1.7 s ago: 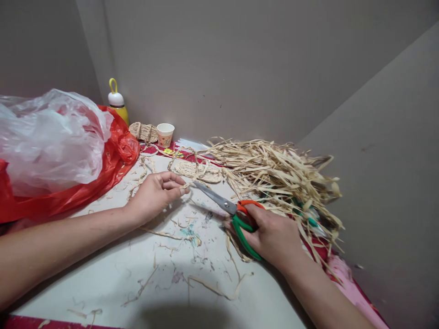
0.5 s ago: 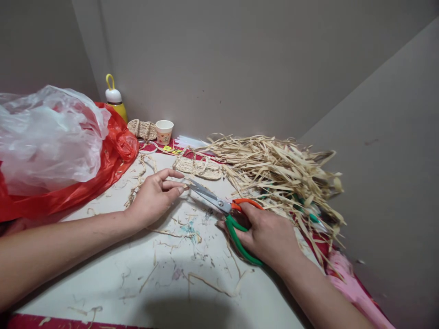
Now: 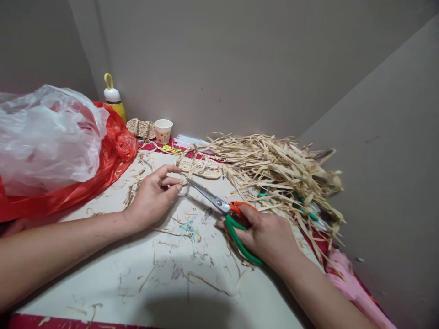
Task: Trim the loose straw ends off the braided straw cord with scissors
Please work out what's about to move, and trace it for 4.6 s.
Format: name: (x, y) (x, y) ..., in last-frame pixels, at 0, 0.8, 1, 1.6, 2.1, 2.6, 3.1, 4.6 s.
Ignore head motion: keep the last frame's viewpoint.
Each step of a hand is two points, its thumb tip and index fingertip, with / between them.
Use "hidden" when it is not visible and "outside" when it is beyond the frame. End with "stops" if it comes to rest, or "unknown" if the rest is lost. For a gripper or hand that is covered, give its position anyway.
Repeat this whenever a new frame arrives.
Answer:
right hand: (224, 220)/(235, 213) (228, 218)/(242, 217) (227, 218)/(240, 213) (226, 219)/(239, 216) (229, 219)/(241, 215) (229, 219)/(241, 210) (229, 217)/(244, 215) (226, 220)/(241, 217)

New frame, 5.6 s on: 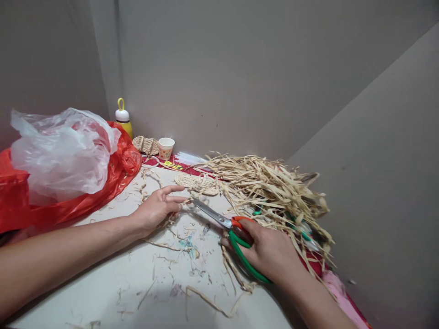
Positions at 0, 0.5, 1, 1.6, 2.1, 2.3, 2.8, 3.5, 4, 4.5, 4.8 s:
left hand: (184, 210)/(185, 191) (186, 210)/(186, 190) (184, 210)/(185, 191) (183, 210)/(184, 191) (186, 208)/(184, 201) (185, 206)/(183, 204) (182, 205)/(180, 204) (184, 208)/(184, 205) (186, 208)/(186, 206) (183, 207)/(184, 203) (183, 199)/(182, 194)

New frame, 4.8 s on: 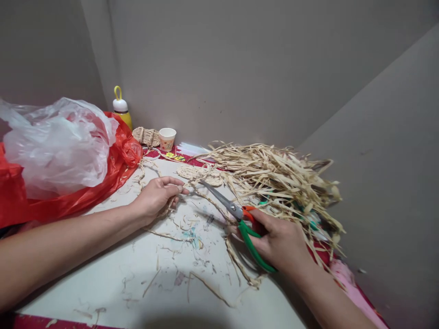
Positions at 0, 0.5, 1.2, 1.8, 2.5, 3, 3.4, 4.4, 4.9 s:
scissors with green and orange handles: (238, 214) (233, 165) (239, 141) (255, 159) (254, 171) (242, 176) (227, 185) (213, 183) (213, 180)
braided straw cord: (189, 191) (189, 184) (186, 182) (201, 186) (200, 189) (204, 199) (198, 204) (164, 193) (168, 194)
left hand: (185, 190)/(184, 185) (187, 188)/(188, 180) (184, 181)/(184, 182) (196, 193)/(199, 193) (194, 195)/(199, 198) (202, 204)/(200, 202) (201, 206)/(199, 195) (178, 174)/(182, 164) (183, 175)/(185, 171)
right hand: (238, 226)/(245, 222) (211, 191)/(226, 187) (206, 152)/(224, 154) (223, 172)/(230, 172) (224, 179)/(231, 180) (214, 187)/(224, 187) (204, 197)/(215, 195) (209, 193)/(220, 184) (213, 189)/(222, 179)

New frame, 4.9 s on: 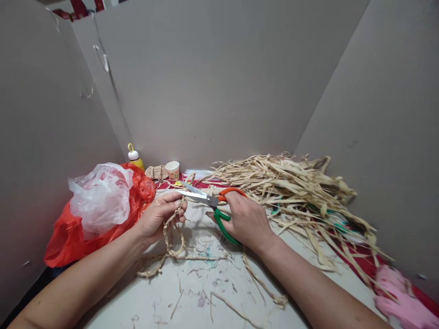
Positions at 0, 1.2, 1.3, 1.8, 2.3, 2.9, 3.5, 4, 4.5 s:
scissors with green and orange handles: (213, 202) (215, 200) (212, 202) (219, 199) (241, 189) (242, 185) (214, 203) stops
braided straw cord: (174, 220) (175, 216) (175, 216) (191, 215) (207, 224) (206, 215) (180, 218) stops
left hand: (183, 204)/(184, 200) (181, 198)/(181, 188) (181, 198)/(181, 188) (195, 211)/(192, 208) (206, 228)/(203, 227) (202, 221)/(203, 218) (179, 199)/(180, 194) stops
right hand: (214, 210)/(222, 200) (214, 211)/(225, 206) (212, 213)/(224, 208) (206, 212)/(213, 210) (217, 205)/(225, 198) (221, 195)/(229, 194) (214, 211)/(222, 204) (216, 209)/(225, 206) (214, 212)/(227, 212)

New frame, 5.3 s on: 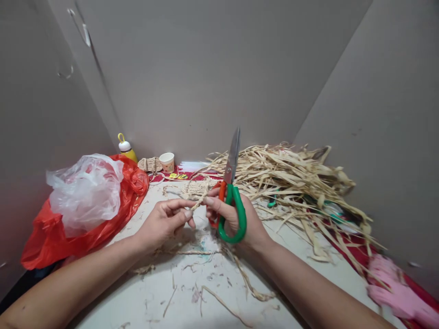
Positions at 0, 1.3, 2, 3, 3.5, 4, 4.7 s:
scissors with green and orange handles: (228, 182) (226, 182) (208, 196) (205, 197) (206, 197) (204, 197) (204, 200)
braided straw cord: (195, 207) (190, 202) (170, 188) (168, 197) stops
left hand: (193, 211)/(197, 206) (183, 200)/(185, 201) (170, 188)/(169, 184) (170, 188)/(169, 184) (168, 186)/(166, 185) (171, 189)/(168, 188) (171, 186)/(171, 190)
right hand: (206, 199)/(209, 196) (211, 193)/(220, 195) (209, 206)/(218, 201) (209, 205)/(221, 204) (207, 208)/(216, 200) (207, 207)/(218, 201) (207, 210)/(218, 205)

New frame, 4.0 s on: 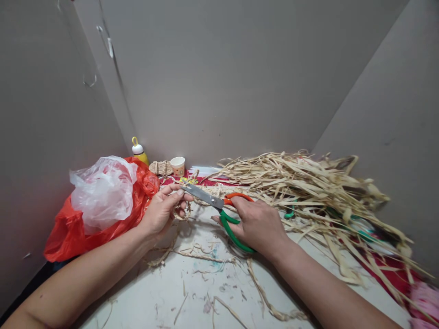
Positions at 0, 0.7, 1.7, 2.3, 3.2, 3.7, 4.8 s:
scissors with green and orange handles: (217, 203) (217, 206) (222, 201) (219, 202) (217, 203) (220, 201) (244, 190)
braided straw cord: (184, 203) (183, 203) (181, 198) (181, 200) (182, 202) (180, 199) (212, 217)
left hand: (185, 192)/(182, 191) (185, 190)/(184, 194) (184, 190)/(180, 189) (184, 192)/(181, 190) (187, 196)/(185, 191) (183, 193)/(180, 190) (200, 229)/(212, 220)

